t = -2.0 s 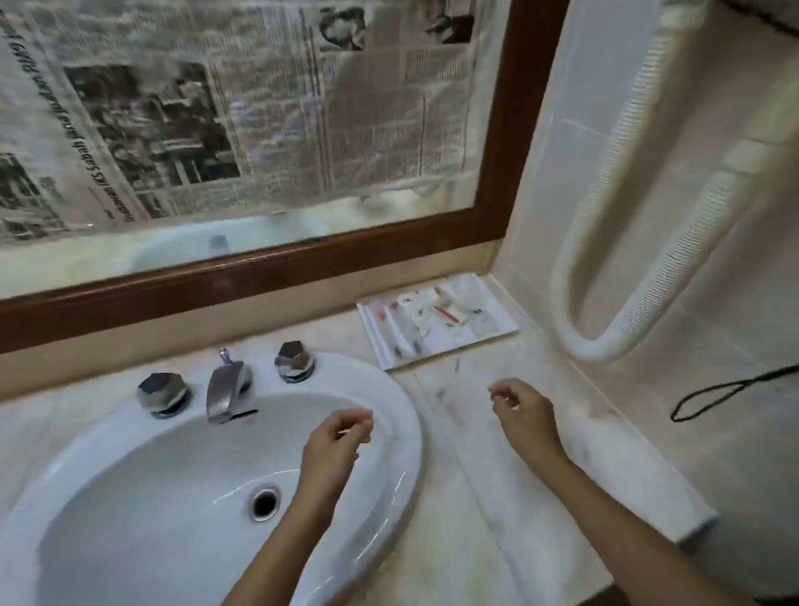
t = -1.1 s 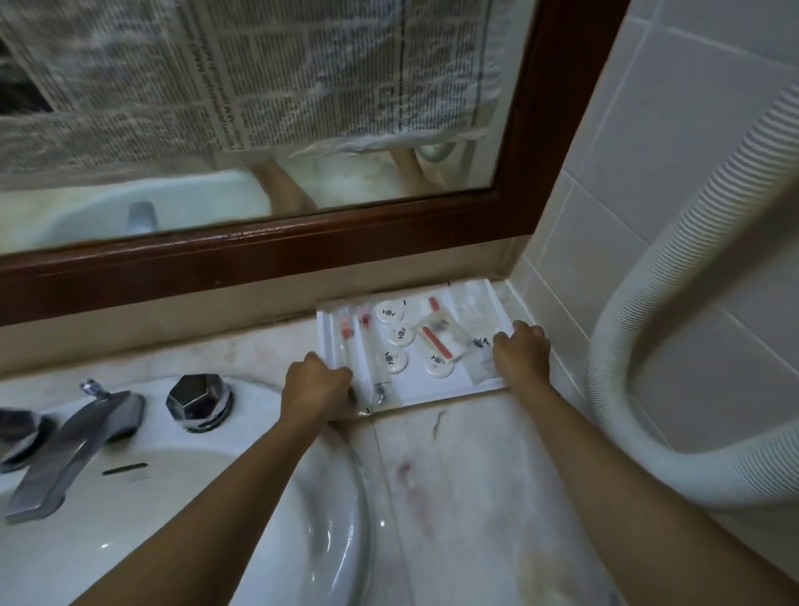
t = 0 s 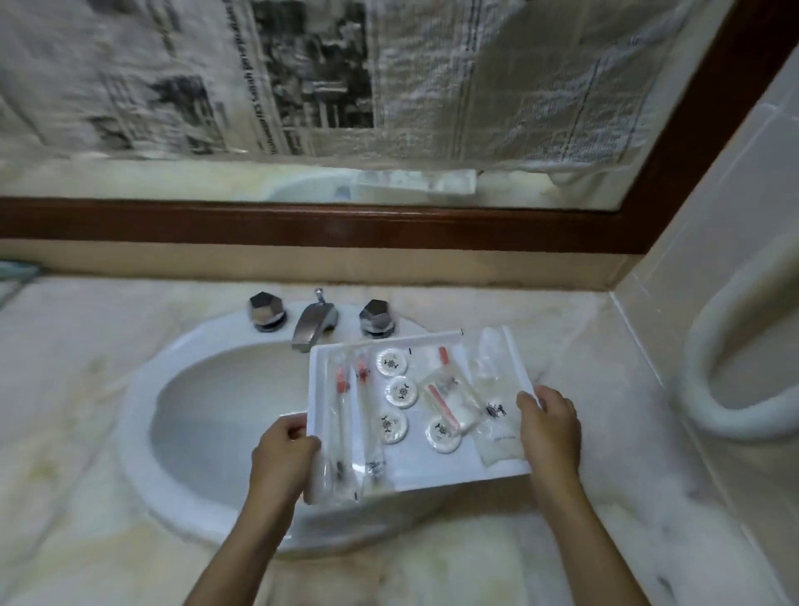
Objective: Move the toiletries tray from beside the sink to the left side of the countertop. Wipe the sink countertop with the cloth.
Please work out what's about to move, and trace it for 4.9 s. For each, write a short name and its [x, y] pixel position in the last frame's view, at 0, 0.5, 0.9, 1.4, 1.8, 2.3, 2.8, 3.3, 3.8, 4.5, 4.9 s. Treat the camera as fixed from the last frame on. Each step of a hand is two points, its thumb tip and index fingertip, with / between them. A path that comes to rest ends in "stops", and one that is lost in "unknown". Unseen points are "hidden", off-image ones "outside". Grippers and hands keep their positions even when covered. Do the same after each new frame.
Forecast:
white toiletries tray: [419, 411] [135, 592] outside outside outside outside outside outside outside stops
green cloth: hidden outside outside outside outside outside outside outside outside outside [14, 449]
left hand: [307, 448]/[325, 423] outside outside outside outside outside outside outside outside outside outside
right hand: [526, 394]/[526, 386] [242, 525]/[241, 517] outside outside outside outside outside outside outside outside [6, 431]/[35, 416]

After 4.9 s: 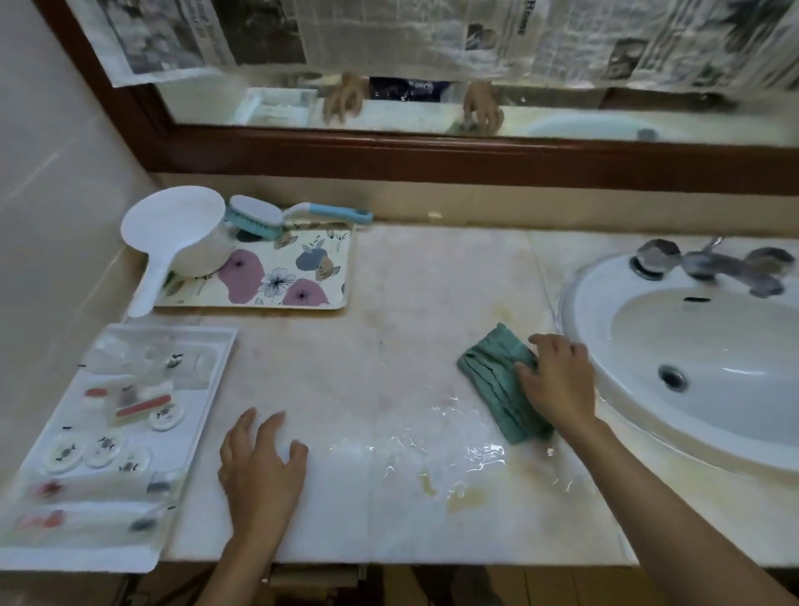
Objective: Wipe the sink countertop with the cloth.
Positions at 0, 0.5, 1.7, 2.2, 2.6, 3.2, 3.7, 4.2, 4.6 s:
green cloth: [507, 382] [527, 360] [523, 307] [534, 257] [530, 295] [513, 331] [501, 387] [435, 411] [480, 374]
left hand: [295, 449]/[280, 420] [388, 350]/[363, 327] [392, 349]/[366, 330] [388, 352]/[365, 332] [390, 352]/[365, 333] [390, 348]/[366, 329] [382, 345]/[365, 329] [371, 345]/[371, 337] [315, 443]/[312, 413]
right hand: [519, 365]/[526, 351] [492, 368]/[494, 332] [498, 295]/[499, 278] [521, 237]/[547, 234] [504, 283]/[512, 263] [487, 336]/[474, 313] [470, 404]/[458, 371] [399, 415]/[405, 374] [445, 363]/[460, 336]

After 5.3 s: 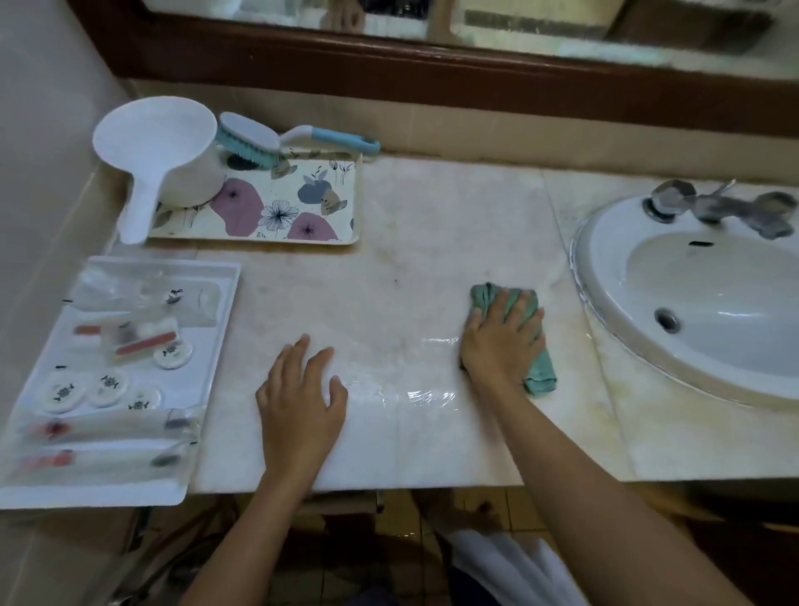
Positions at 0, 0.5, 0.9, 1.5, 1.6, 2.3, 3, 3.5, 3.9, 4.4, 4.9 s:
green cloth: [512, 336] [583, 374] [568, 395] [577, 332] [610, 361] [663, 431] [638, 389] [670, 467] [653, 432] outside outside
left hand: [332, 385]/[326, 355] [332, 380]/[323, 354] [455, 337]/[445, 310] [462, 333]/[448, 307] [462, 333]/[450, 308] [568, 367]/[568, 344] [496, 397]/[480, 365] [499, 398]/[486, 367] [502, 399]/[489, 376] [784, 415]/[781, 399] outside
right hand: [478, 313]/[505, 295] [549, 376]/[549, 338] [534, 407]/[530, 365] [550, 321]/[562, 293] [578, 352]/[589, 320] [627, 430]/[634, 392] [605, 390]/[605, 349] [643, 495]/[617, 450] [614, 438]/[615, 392] outside outside

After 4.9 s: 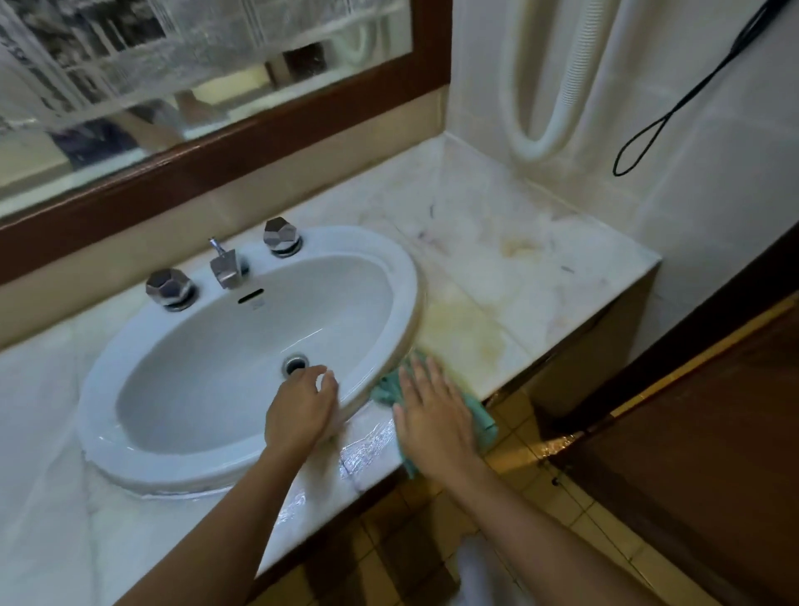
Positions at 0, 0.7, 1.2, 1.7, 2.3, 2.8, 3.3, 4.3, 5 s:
green cloth: [432, 407] [465, 330] [472, 321] [463, 283] [414, 210] [469, 256] [555, 245] [501, 383] [474, 270]
left hand: [326, 375]/[330, 391] [324, 379]/[331, 391] [326, 381]/[337, 391] [395, 282]/[385, 281] [389, 276]/[383, 280] [390, 276]/[385, 283] [390, 277]/[382, 286] [369, 355]/[373, 354] [365, 343]/[365, 378]
right hand: [398, 405]/[410, 375] [431, 317]/[445, 288] [440, 306]/[454, 279] [433, 277]/[437, 261] [390, 208]/[393, 190] [441, 249]/[452, 231] [526, 236]/[536, 214] [496, 379]/[490, 344] [441, 267]/[444, 243]

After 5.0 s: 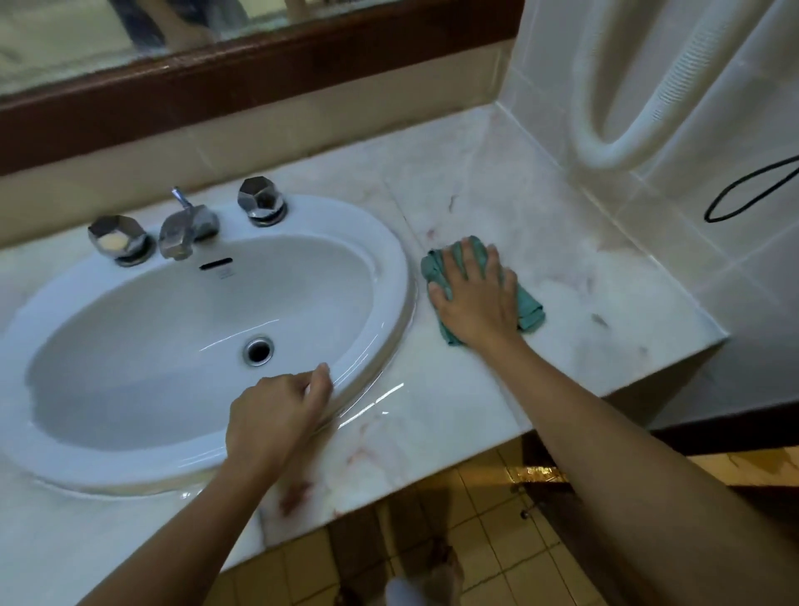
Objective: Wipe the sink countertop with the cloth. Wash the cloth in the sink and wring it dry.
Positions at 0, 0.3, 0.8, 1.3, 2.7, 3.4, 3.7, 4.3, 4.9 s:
green cloth: [479, 292] [425, 414] [243, 540] [130, 588] [138, 280] [146, 290] [119, 287] [144, 252] [134, 285]
left hand: [317, 365]/[309, 404] [299, 401]/[313, 395] outside outside [129, 302]/[107, 302] [149, 325]/[140, 317] [91, 271]/[111, 236] [107, 258]/[102, 269] [141, 326]/[110, 327]
right hand: [438, 282]/[452, 249] [374, 404]/[394, 359] outside/[185, 544] [108, 541]/[92, 560] [159, 292]/[158, 291] [156, 301]/[145, 273] [109, 313]/[117, 306] [163, 249]/[170, 250] [158, 282]/[159, 264]

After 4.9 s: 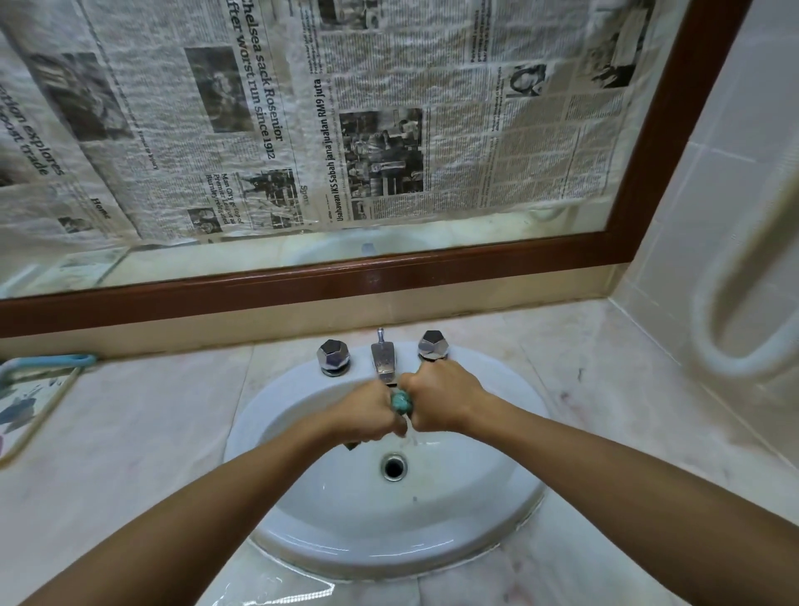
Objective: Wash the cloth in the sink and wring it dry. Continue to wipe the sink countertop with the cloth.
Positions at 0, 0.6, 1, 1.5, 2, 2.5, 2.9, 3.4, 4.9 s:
green cloth: [401, 401] [424, 486] [478, 547] [605, 551] [655, 476] [699, 415] [598, 344] [664, 506] [762, 486]
left hand: [399, 430]/[390, 427] [399, 499]/[397, 459] [483, 520]/[481, 536] [553, 495]/[582, 503] [571, 458]/[552, 423] [561, 431]/[528, 394] [559, 433]/[526, 396] [559, 431]/[530, 399] [563, 434]/[529, 404]
right hand: [414, 401]/[412, 389] [410, 504]/[454, 503] [469, 577]/[480, 553] [633, 539]/[615, 532] [658, 490]/[654, 460] [669, 397]/[658, 379] [573, 334]/[578, 316] [630, 514]/[607, 473] [720, 461]/[736, 436]

